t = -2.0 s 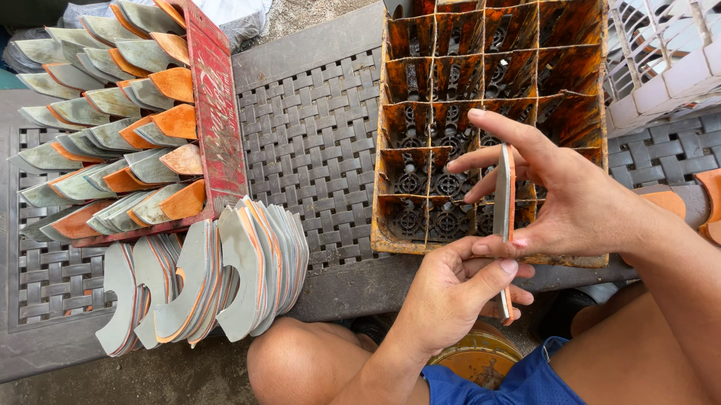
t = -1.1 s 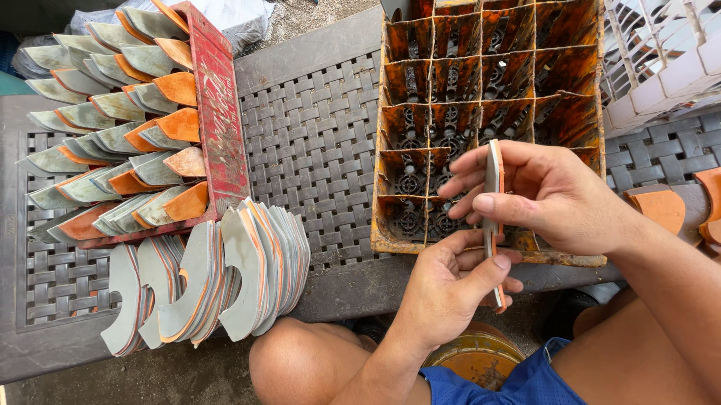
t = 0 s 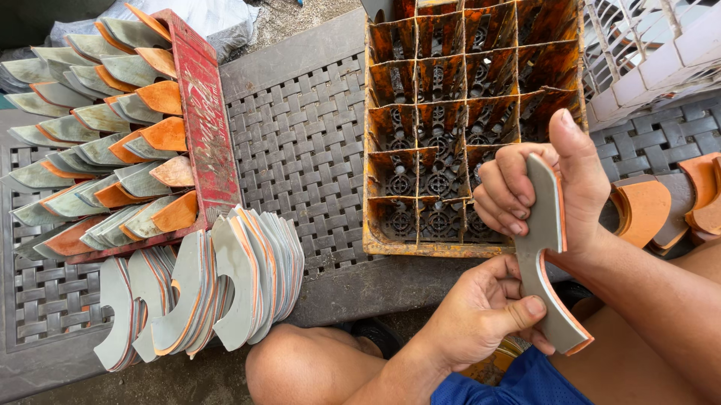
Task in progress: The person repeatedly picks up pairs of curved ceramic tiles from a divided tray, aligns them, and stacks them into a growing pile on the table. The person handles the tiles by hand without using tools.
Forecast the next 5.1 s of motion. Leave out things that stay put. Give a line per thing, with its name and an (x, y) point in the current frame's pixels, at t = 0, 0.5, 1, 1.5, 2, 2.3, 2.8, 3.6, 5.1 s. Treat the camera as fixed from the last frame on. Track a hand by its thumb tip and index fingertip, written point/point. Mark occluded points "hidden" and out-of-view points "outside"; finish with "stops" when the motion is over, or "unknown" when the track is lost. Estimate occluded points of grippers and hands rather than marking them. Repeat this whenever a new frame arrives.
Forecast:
stack of curved grey and orange tiles: (543, 253) (459, 192) (417, 182) (417, 185) (478, 220) (486, 226) (487, 233) (513, 267) (487, 232)
curved grey tile: (377, 10) (377, 10) (417, 27) (470, 50) (493, 222) (494, 226) (492, 233) (520, 266) (492, 231)
left hand: (539, 295)/(537, 287) (459, 220)/(456, 200) (420, 195)/(426, 180) (423, 200)/(423, 181) (486, 234)/(486, 209) (490, 240)/(488, 215) (496, 250)/(493, 223) (518, 280)/(525, 262) (498, 257)/(502, 245)
right hand: (571, 113)/(538, 203) (477, 93)/(489, 78) (357, 29)/outside (464, 96)/(461, 68) (494, 189)/(482, 162) (492, 197)/(479, 169) (489, 200)/(480, 161) (519, 267)/(495, 166) (485, 230)/(461, 132)

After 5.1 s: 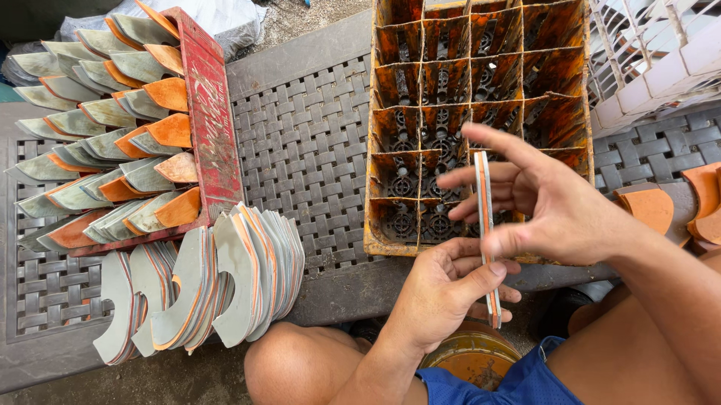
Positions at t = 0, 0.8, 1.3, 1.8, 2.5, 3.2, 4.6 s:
stack of curved grey and orange tiles: (488, 239) (494, 243) (522, 250) (537, 241) (521, 256) (534, 246) (513, 275)
left hand: (498, 264)/(502, 251) (507, 277)/(515, 252) (508, 288)/(522, 293) (512, 269)/(526, 257) (528, 287)/(533, 299) (472, 244)/(517, 267) (452, 241)/(522, 291)
right hand: (485, 238)/(463, 139) (491, 247)/(464, 171) (622, 176)/(499, 129) (585, 106)/(543, 179) (587, 127)/(539, 230) (659, 129)/(573, 214) (565, 262)/(522, 232)

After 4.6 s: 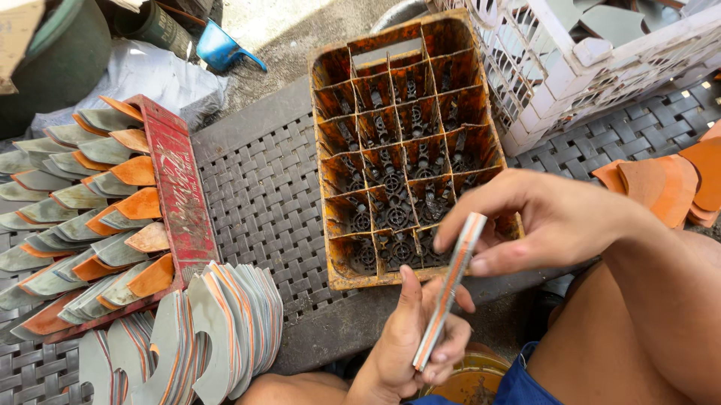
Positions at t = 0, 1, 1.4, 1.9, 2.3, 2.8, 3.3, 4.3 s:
stained yellow divided crate: (408, 152) (408, 152) (408, 152) (413, 160) (402, 203) (394, 222) (377, 190) (396, 196)
left hand: (397, 270)/(467, 305) (501, 394)/(482, 369) (425, 329)/(419, 336) (369, 340)/(369, 368) (345, 346)/(355, 323) (355, 365)/(350, 349) (350, 362)/(292, 341) (357, 387)/(346, 391)
right hand: (478, 275)/(444, 255) (472, 276)/(461, 235) (496, 247)/(499, 186) (485, 226)/(480, 207) (505, 257)/(486, 246) (477, 295)/(479, 268) (466, 267)/(459, 215) (475, 267)/(461, 217)

